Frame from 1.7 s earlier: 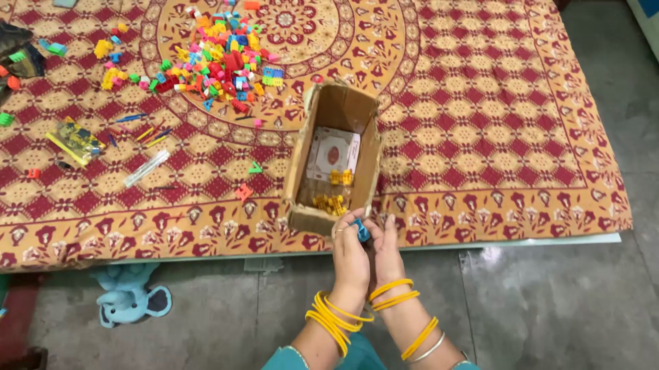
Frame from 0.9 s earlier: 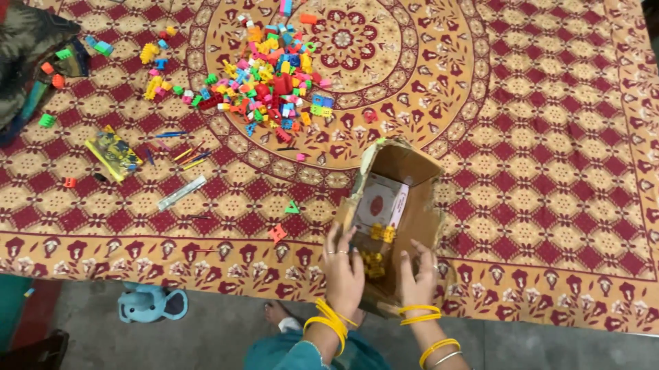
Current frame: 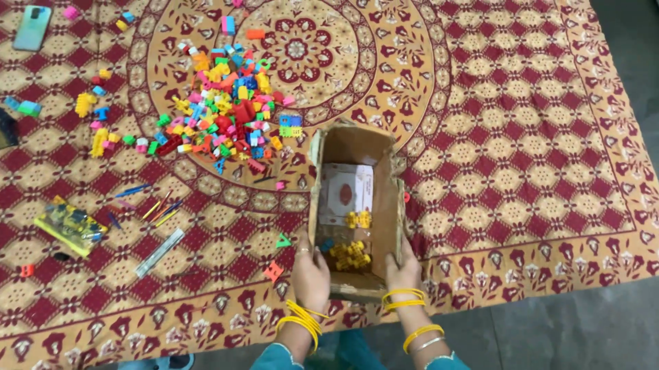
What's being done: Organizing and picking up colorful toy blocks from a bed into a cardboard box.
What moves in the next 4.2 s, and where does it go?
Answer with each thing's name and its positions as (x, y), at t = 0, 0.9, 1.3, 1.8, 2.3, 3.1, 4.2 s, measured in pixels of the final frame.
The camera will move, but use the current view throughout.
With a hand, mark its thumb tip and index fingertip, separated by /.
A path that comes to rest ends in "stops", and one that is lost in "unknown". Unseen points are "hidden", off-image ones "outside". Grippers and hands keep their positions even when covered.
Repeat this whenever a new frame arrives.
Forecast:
cardboard box: (356, 211) (385, 118) (395, 124) stops
red curved toy piece: (406, 196) (406, 196) (371, 197) (350, 211) (330, 225) (331, 208) hidden
small pinkish red toy piece: (366, 138) (366, 138) (366, 138) (366, 138) (314, 158) (323, 200) hidden
orange letter H toy: (273, 271) (273, 271) (273, 271) (273, 271) (273, 271) (273, 271) (254, 276)
white eraser: hidden (333, 242) (333, 242) (333, 242) hidden hidden (304, 232)
left hand: (316, 249)/(303, 229) (328, 154)/(326, 145) (328, 162)/(325, 140) (322, 173)/(319, 153) (319, 173)/(317, 164) (333, 223)/(329, 205) (279, 272)/(261, 270)
right hand: (388, 254)/(401, 232) (423, 180)/(420, 181) (359, 215)/(368, 200) (340, 238)/(337, 222) (331, 238)/(329, 232) (349, 207)/(336, 214) (308, 247)/(306, 231)

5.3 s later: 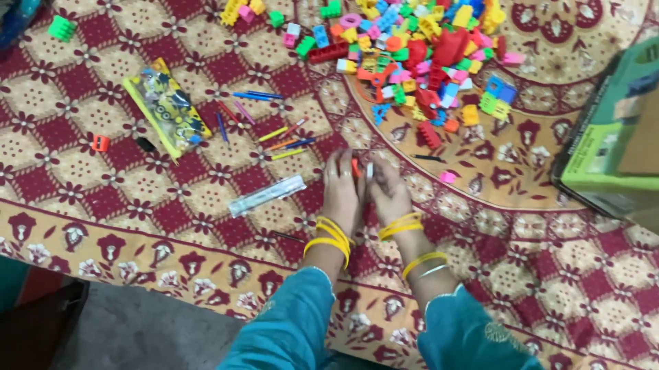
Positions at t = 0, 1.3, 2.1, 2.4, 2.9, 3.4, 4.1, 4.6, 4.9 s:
orange letter H toy: (355, 168) (333, 132) (348, 143) (359, 206) (358, 224) (405, 183) outside hidden hidden
white eraser: (370, 171) (350, 128) stops
left hand: (362, 170)/(349, 149) (339, 181)/(342, 146) (331, 138)/(322, 131) (352, 190)/(316, 190) (354, 212)/(341, 203) (402, 173)/(374, 165) outside outside outside
right hand: (371, 182)/(371, 161) (371, 169)/(374, 159) (346, 141)/(341, 135) (359, 173)/(349, 162) (397, 173)/(390, 173) (402, 179)/(394, 169) outside outside outside

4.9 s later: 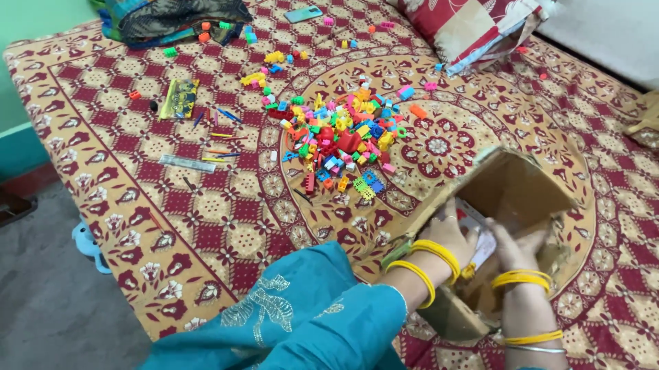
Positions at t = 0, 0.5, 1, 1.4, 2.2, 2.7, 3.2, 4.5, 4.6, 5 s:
white eraser: (269, 172) (269, 172) (269, 172) (269, 172) (269, 172) (264, 171) hidden (225, 165) stops
short black pencil: (303, 196) (303, 196) (303, 196) (272, 189) (200, 172) (207, 176) stops
handful of red, orange and blue blocks: hidden hidden hidden hidden hidden hidden (344, 204) (342, 191) (355, 177) (434, 205)
left hand: (479, 231)/(447, 198) (452, 221)/(430, 189) (329, 185)/(334, 178) (309, 215)/(287, 198) (224, 192)/(220, 183) (277, 185)/(277, 173) (257, 183)/(251, 171) (329, 202)/(333, 190) (340, 188)/(344, 173) (437, 214)/(422, 192)
right hand: (493, 225)/(540, 230) (477, 196)/(532, 200) (337, 209)/(338, 188) (322, 232)/(349, 200) (282, 195)/(285, 173) (284, 188)/(284, 173) (303, 207)/(307, 196) (345, 196)/(350, 183) (361, 182)/(366, 163) (449, 204)/(454, 191)

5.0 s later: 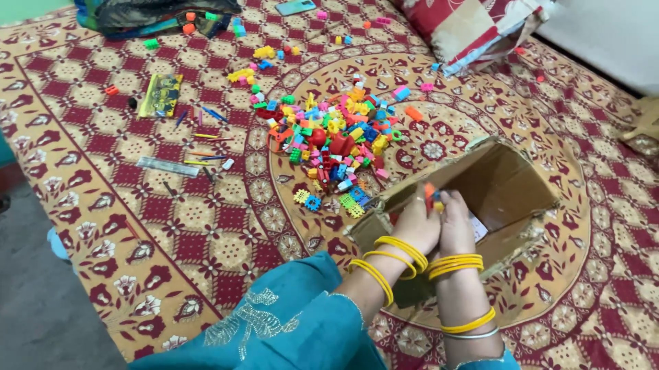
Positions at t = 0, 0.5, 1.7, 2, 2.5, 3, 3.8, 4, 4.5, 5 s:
handful of red, orange and blue blocks: (433, 197) (405, 216) (405, 216) (405, 216) hidden hidden hidden hidden hidden hidden
bunch of blue and green square blocks: (354, 201) (354, 201) (320, 200) (333, 172) (405, 208) (402, 223) (402, 223) (402, 223) hidden hidden
handful of blue and red blocks: hidden hidden hidden hidden (323, 176) (324, 162) (326, 179) (333, 166) (412, 141) (445, 202)
left hand: (436, 207)/(422, 184) (321, 167)/(323, 157) (309, 192)/(320, 185) (322, 167)/(338, 151) (394, 187)/(407, 177) (309, 163)/(320, 154) (321, 173)/(325, 166) (332, 163)/(334, 155) (409, 135)/(411, 121) (420, 216)/(418, 194)
right hand: (449, 197)/(453, 184) (330, 195)/(334, 174) (326, 191)/(320, 185) (339, 167)/(338, 155) (412, 196)/(422, 183) (325, 174)/(327, 163) (342, 176)/(334, 170) (348, 168)/(339, 162) (432, 143)/(421, 135) (449, 210)/(444, 199)

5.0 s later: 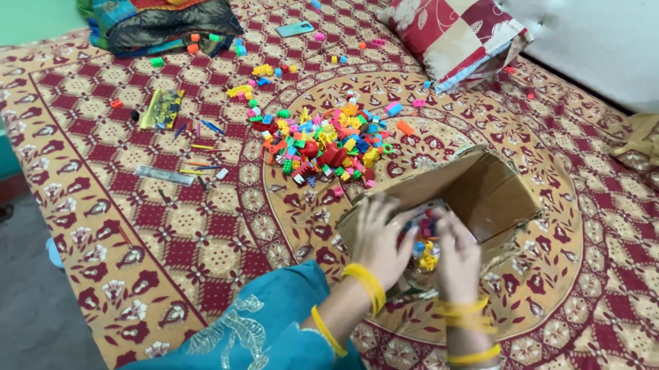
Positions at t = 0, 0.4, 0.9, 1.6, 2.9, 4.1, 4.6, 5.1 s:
cardboard box: (448, 218) (450, 195) (456, 166) (443, 157) (440, 183) stops
handful of multicolored blocks: hidden hidden hidden hidden (334, 161) (321, 155) (321, 166) (321, 130)
left hand: (412, 231)/(410, 209) (394, 220)/(370, 209) (417, 173)/(373, 179) (369, 164)/(368, 166) (311, 138)/(312, 124) (311, 177)/(313, 158) (311, 184)/(312, 166) (312, 141)/(312, 124)
right hand: (442, 224)/(437, 214) (443, 230)/(435, 218) (391, 284)/(410, 268) (416, 197)/(428, 179) (352, 294)/(352, 288) (313, 173)/(333, 153) (313, 182)/(333, 162) (318, 150)/(335, 129)

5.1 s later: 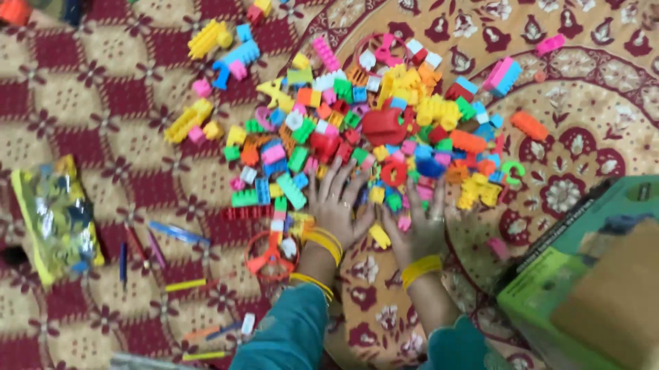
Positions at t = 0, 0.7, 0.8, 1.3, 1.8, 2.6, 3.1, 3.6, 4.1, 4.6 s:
handful of multicolored blocks: (389, 195) (432, 232) (508, 250) outside outside stops
orange propeller wheel with bunch of blocks: (276, 250) (276, 250) (276, 250) (276, 250) (276, 250) (292, 217) (344, 254) outside hidden hidden
left hand: (371, 205)/(365, 173) (421, 219)/(412, 205) (499, 234)/(486, 214) outside (496, 283)/(469, 214) (289, 228)/(270, 201) (330, 258)/(325, 234) outside outside (402, 227)/(351, 201)
right hand: (380, 210)/(410, 180) (458, 242)/(458, 208) (548, 265)/(550, 224) outside (526, 299)/(500, 231) (300, 237)/(314, 196) (377, 254)/(351, 224) outside outside (441, 226)/(495, 210)

